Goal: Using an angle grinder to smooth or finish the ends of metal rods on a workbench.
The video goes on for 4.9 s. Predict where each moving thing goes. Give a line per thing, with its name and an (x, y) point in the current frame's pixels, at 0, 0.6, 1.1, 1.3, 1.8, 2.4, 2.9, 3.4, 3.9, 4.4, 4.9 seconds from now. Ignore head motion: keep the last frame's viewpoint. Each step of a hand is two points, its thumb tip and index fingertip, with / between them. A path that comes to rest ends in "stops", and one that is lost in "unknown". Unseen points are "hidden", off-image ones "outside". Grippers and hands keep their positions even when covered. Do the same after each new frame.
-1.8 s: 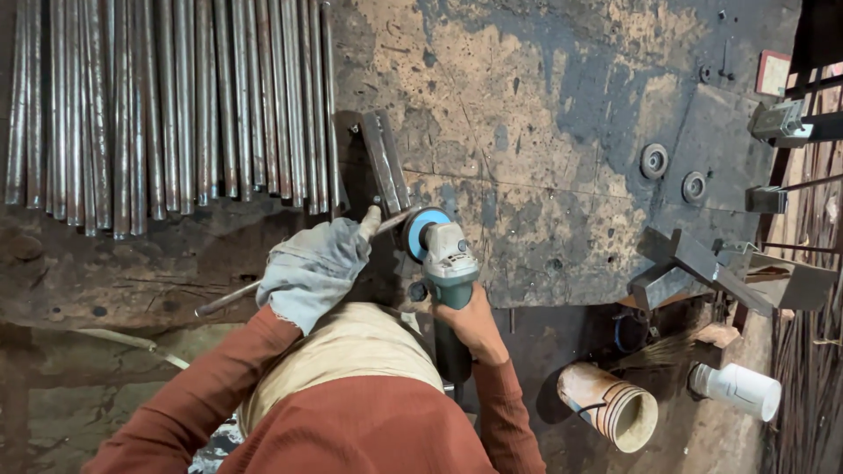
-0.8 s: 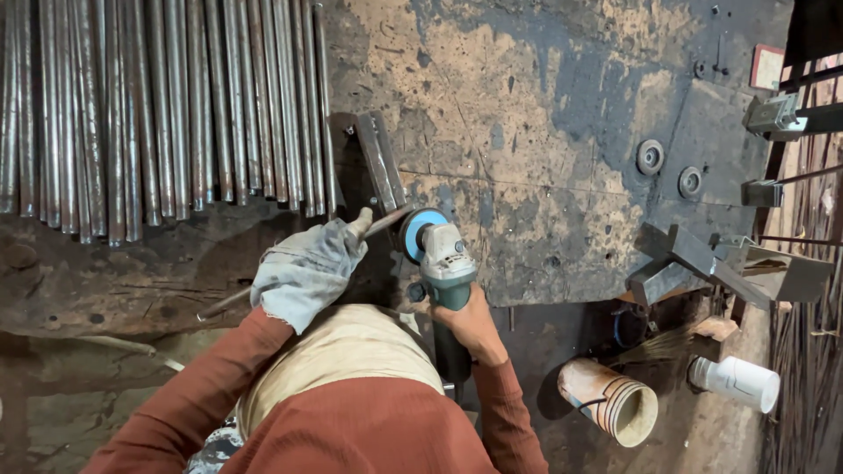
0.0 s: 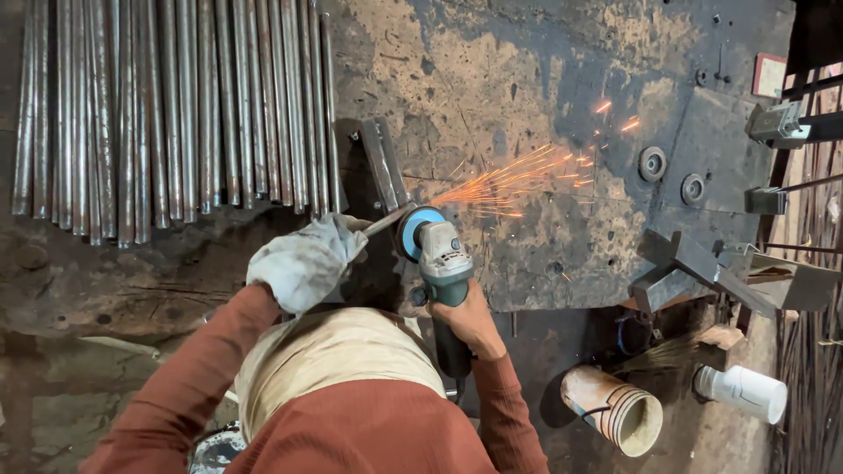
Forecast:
green angle grinder: (449, 286) (472, 287) (469, 286) (472, 285) (476, 280) (481, 273) (481, 279) stops
steel rod: (310, 263) (250, 252) (265, 249) (270, 250) (274, 252) stops
left hand: (341, 228)/(359, 226) (361, 235)/(354, 214) (382, 234)/(367, 226) (382, 229)/(368, 229) (384, 231)/(369, 229) (392, 234)/(376, 233) stops
right hand: (432, 305)/(447, 281) (472, 299)/(455, 279) (473, 297)/(452, 281) (476, 296)/(452, 280) (482, 292)/(456, 274) (486, 286)/(462, 272) (487, 290)/(461, 275) (488, 287)/(467, 270) stops

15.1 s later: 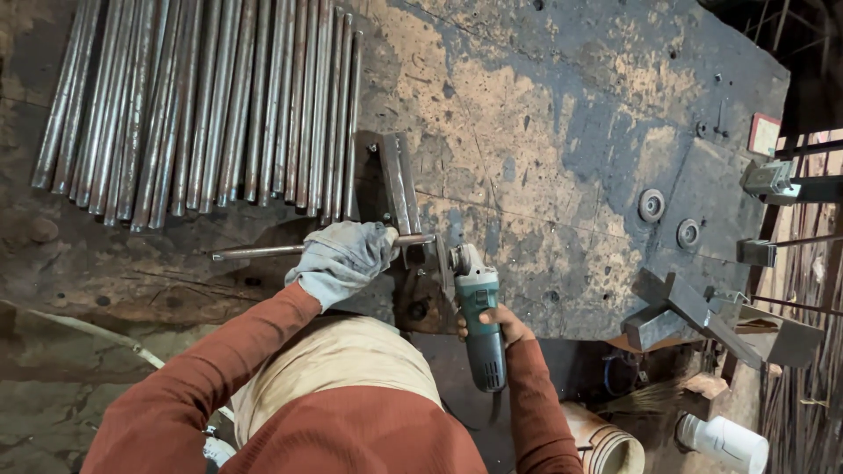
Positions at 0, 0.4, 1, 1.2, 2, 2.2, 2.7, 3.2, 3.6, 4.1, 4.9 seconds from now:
right hand: (483, 318)/(460, 300) (486, 316)/(461, 297) (484, 315)/(471, 309) (484, 315)/(461, 292) (484, 315)/(466, 302) (484, 318)/(474, 318) (484, 325)/(458, 307) (480, 324)/(454, 306) (482, 325)/(454, 305) (484, 319)/(463, 300) (482, 316)/(463, 309)

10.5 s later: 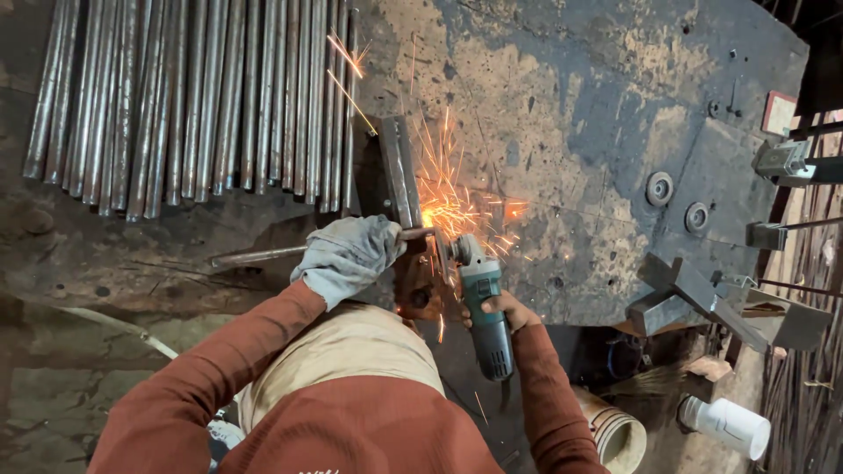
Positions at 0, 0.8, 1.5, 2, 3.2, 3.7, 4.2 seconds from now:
right hand: (487, 309)/(464, 292) (487, 304)/(464, 289) (485, 302)/(463, 287) (476, 317)/(457, 306) (474, 312)/(447, 295) (479, 309)/(455, 292) (480, 308)/(452, 289)

